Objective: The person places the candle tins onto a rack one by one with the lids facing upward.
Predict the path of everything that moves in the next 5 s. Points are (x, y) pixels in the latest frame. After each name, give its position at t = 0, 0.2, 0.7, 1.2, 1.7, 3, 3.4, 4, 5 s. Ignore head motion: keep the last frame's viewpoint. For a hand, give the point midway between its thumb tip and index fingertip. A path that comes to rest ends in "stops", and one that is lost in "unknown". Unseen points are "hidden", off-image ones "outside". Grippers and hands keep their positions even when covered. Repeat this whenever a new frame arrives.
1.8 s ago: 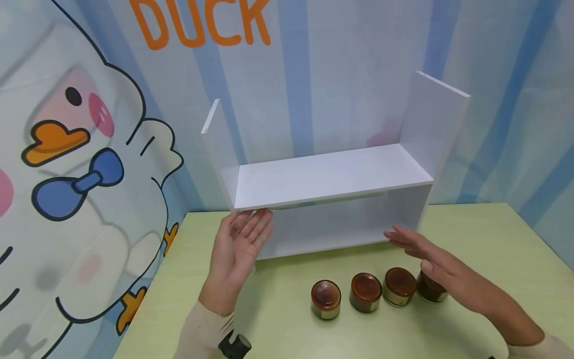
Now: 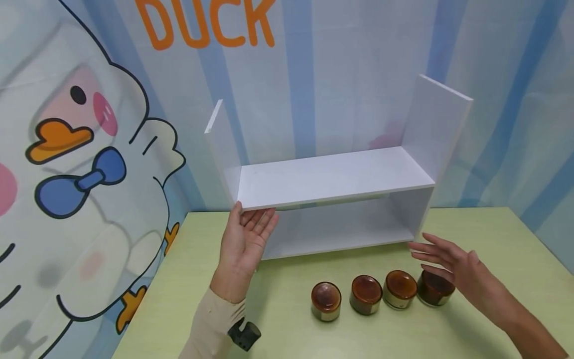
right hand: (432, 235) (440, 236) (453, 238) (453, 242) (443, 252) (439, 259) (440, 261) (432, 270) (423, 273)

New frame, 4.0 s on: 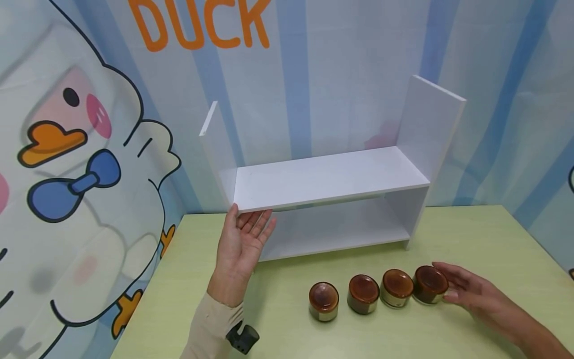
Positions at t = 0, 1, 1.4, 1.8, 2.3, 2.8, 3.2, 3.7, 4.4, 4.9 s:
right hand: (428, 269) (419, 272) (415, 270) (415, 271) (416, 271) (418, 272) (419, 271) stops

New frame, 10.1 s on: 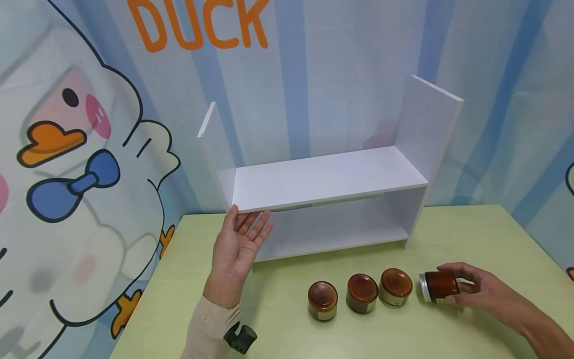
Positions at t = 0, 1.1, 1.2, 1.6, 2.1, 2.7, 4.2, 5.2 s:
right hand: (429, 271) (429, 270) (428, 269) (429, 265) (428, 264) (430, 261) (433, 260) (434, 257)

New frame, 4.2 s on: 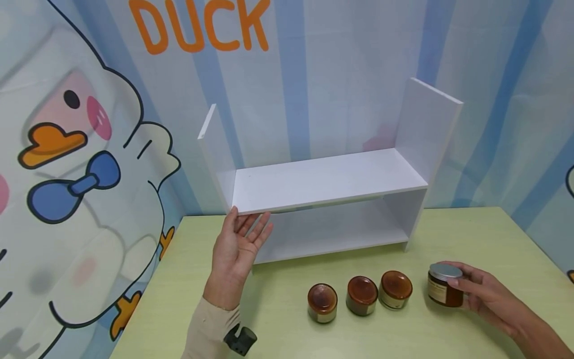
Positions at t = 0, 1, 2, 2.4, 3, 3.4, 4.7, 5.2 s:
amber candle jar with silver lid: (446, 284) (447, 283) (447, 284) (446, 283) (446, 278) (445, 275) (432, 256) (425, 251)
right hand: (433, 262) (434, 259) (434, 260) (432, 260) (432, 255) (432, 253) (421, 238) (414, 233)

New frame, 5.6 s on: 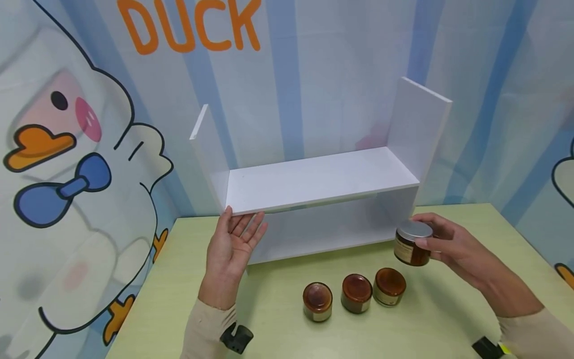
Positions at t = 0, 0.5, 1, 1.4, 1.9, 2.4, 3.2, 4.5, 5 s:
amber candle jar with silver lid: (413, 243) (408, 236) (403, 229) (398, 223) (392, 216) (388, 206) (387, 193) (381, 168) (380, 163)
right hand: (403, 227) (399, 220) (394, 214) (390, 209) (385, 203) (382, 195) (379, 180) (372, 155) (371, 149)

